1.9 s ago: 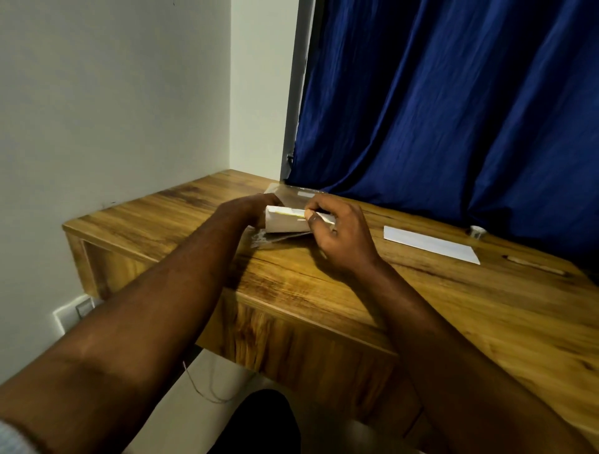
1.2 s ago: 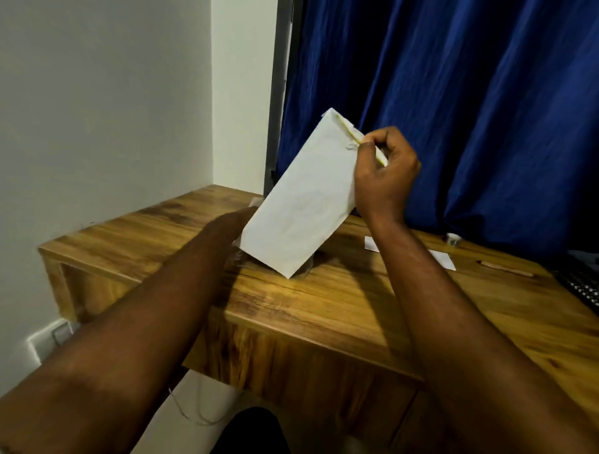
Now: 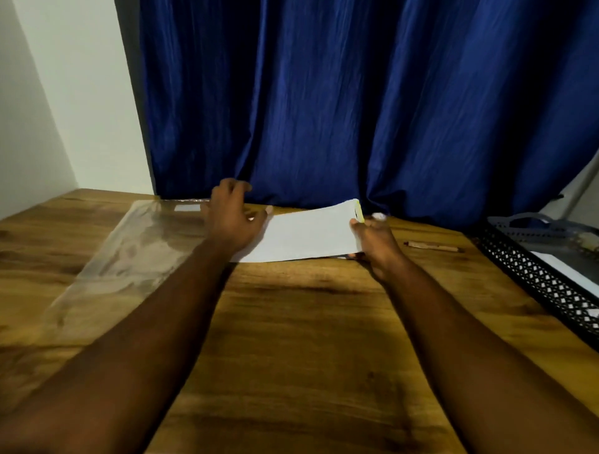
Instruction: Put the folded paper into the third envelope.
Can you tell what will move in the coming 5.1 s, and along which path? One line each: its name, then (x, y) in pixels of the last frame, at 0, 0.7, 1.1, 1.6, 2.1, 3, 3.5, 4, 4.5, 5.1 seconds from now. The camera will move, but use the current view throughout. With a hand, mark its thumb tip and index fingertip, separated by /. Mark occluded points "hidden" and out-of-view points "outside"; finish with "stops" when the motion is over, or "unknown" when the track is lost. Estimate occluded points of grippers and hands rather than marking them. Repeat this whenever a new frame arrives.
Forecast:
white envelope: (301, 235) (271, 252) (258, 261) (257, 261) (256, 261) (244, 259) (244, 260) (244, 259) (247, 263) (245, 266)
folded white paper: (313, 278) (330, 258) (338, 249) (346, 241) (342, 244) (367, 263) (366, 259) (365, 258) (363, 258) (367, 267)
left hand: (267, 209)/(248, 191) (310, 229)/(300, 220) (314, 246)/(295, 238) (309, 253)/(296, 239) (301, 246)/(296, 233) (286, 231)/(288, 232) (285, 227)/(289, 231) (280, 223)/(286, 227) (314, 246)/(299, 226) (321, 282)/(314, 246)
right hand: (352, 221)/(349, 224) (352, 226)/(343, 230) (328, 251)/(332, 228) (343, 236)/(353, 234) (333, 236)/(342, 230) (357, 251)/(357, 239) (361, 244)/(361, 234) (363, 242)/(359, 231) (361, 243)/(358, 232) (361, 253)/(354, 245)

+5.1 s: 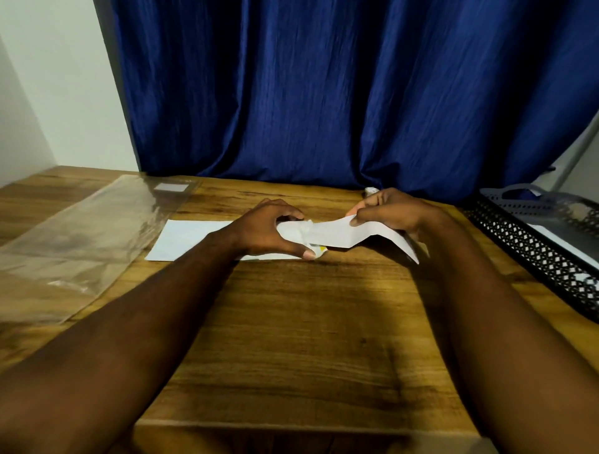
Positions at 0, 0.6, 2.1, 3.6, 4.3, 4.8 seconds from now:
folded white paper: (359, 231) (360, 228) (358, 223) (357, 229) (354, 220) (352, 233)
left hand: (313, 254)/(306, 219) (294, 234)/(305, 231) (299, 222)/(309, 223) (300, 221)/(306, 225) stops
right hand: (354, 225)/(347, 218) (355, 221)/(351, 214) (356, 215)/(351, 211) (343, 220)/(354, 216) (347, 222)/(350, 222) (335, 230)/(344, 231)

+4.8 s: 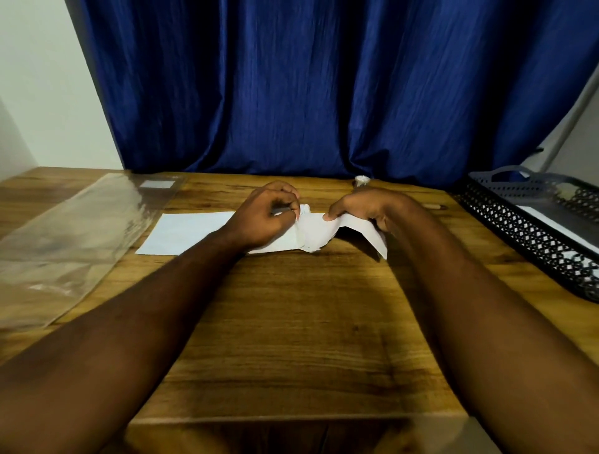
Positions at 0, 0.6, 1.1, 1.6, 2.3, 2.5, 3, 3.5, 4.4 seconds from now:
white envelope: (223, 232) (221, 242) (217, 232) (217, 223) (215, 217) (217, 217) (243, 231) stops
folded white paper: (343, 223) (326, 234) (322, 226) (325, 220) hidden hidden hidden hidden hidden
left hand: (294, 214)/(299, 218) (288, 210)/(286, 212) (277, 188)/(280, 194) (281, 177)/(285, 183) (280, 175)/(284, 181) (281, 174)/(285, 181) (305, 218)/(304, 206) (308, 225)/(313, 220) (303, 220)/(309, 209)
right hand: (326, 220)/(335, 221) (312, 218)/(300, 205) (324, 209)/(316, 212) (333, 202)/(331, 190) (301, 206)/(309, 179) (295, 209)/(310, 177) (316, 220)/(319, 214) (318, 209)/(312, 215) (319, 243)/(317, 227)

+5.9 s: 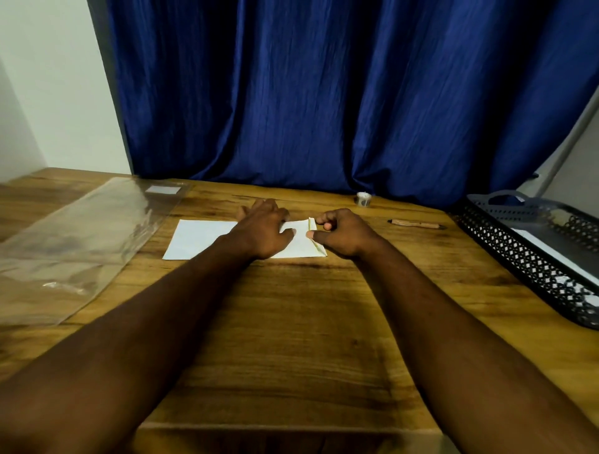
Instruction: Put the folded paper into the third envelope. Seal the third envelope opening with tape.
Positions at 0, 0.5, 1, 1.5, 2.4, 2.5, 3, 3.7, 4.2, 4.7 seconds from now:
white envelope: (245, 240) (246, 236) (270, 185) (289, 232) (283, 235) stops
small roll of printed tape: (363, 198) (363, 198) (363, 198) (363, 198) (363, 198) (363, 198) (363, 198) (360, 198) (315, 185) (310, 196)
stamp-like piece of tape: hidden hidden hidden hidden hidden hidden hidden hidden (316, 172) (312, 184)
left hand: (297, 228)/(291, 218) (301, 227)/(292, 215) (316, 193)/(328, 177) (334, 248)/(339, 245) (337, 237)/(331, 223) (337, 239)/(331, 222) (339, 242)/(330, 223) (341, 221)/(325, 223) (318, 197)/(309, 197) (311, 207)/(305, 198)
right hand: (305, 232)/(314, 223) (307, 239)/(313, 223) (349, 202)/(343, 198) (370, 224)/(359, 224) (348, 228)/(335, 222) (350, 231)/(333, 222) (344, 227)/(347, 217) (356, 206)/(368, 200) (322, 204)/(320, 194) (338, 189)/(331, 184)

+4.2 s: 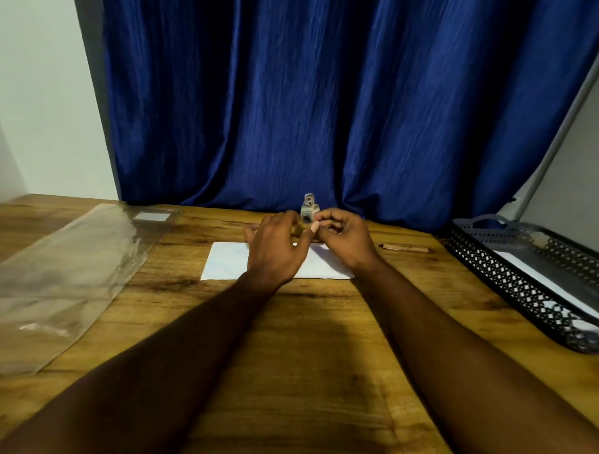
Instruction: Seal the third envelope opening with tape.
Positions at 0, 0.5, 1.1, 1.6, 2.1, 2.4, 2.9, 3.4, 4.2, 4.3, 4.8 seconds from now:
white envelope: (279, 261) (279, 261) (279, 261) (279, 261) (279, 261) (279, 261) (275, 261) (273, 261) (268, 252) stops
small roll of printed tape: (309, 212) (303, 224) (303, 232) (316, 226) (331, 226) (339, 225) (352, 225) stops
stamp-like piece of tape: (309, 199) (305, 212) (320, 218) (321, 220) (328, 230) (332, 236) (338, 245) (333, 250) (333, 236) stops
left hand: (312, 224)/(303, 224) (304, 234)/(299, 225) (308, 240)/(299, 231) (314, 241)/(299, 225) (335, 261)/(322, 246) (333, 262)/(321, 246) (332, 265)/(323, 238) (317, 251)/(316, 237) (318, 221)/(323, 226) (319, 220)/(325, 224) (320, 222)/(328, 224)
right hand: (315, 230)/(313, 221) (331, 216)/(324, 211) (324, 216)/(319, 215) (320, 221)/(316, 222) (347, 224)/(346, 225) (345, 220)/(344, 221) (339, 242)/(336, 240) (336, 250)/(332, 251) (336, 238)/(332, 236) (335, 238)/(331, 236) (339, 236)/(334, 231)

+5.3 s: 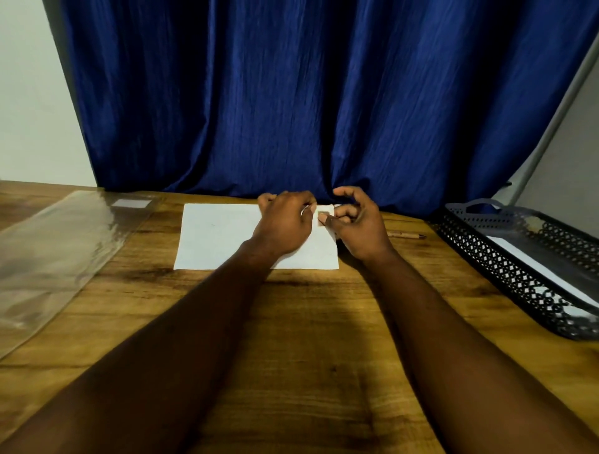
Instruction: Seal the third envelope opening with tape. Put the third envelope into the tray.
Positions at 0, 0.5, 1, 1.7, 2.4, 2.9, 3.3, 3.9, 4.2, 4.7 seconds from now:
white envelope: (254, 237) (255, 237) (253, 233) (253, 248) (292, 205) (288, 195) (328, 216) (415, 198) (542, 204) (528, 261)
stamp-like piece of tape: (323, 218) (325, 218) (322, 211) (324, 220) (352, 205) (344, 215) (362, 264) (446, 248) (579, 252) hidden
left hand: (305, 206)/(315, 210) (318, 206)/(319, 203) (313, 200)/(314, 200) (327, 208)/(322, 210) (302, 189)/(274, 167) (288, 196)/(271, 189) (326, 215)/(315, 201) (378, 158)/(376, 189) (476, 193)/(462, 229) (496, 234)/(472, 252)
right hand: (323, 220)/(335, 196) (326, 214)/(326, 198) (318, 216)/(318, 217) (317, 232)/(315, 228) (342, 211)/(341, 209) (346, 201)/(339, 211) (344, 205)/(340, 215) (437, 185)/(433, 194) (566, 189)/(557, 204) (541, 272)/(542, 270)

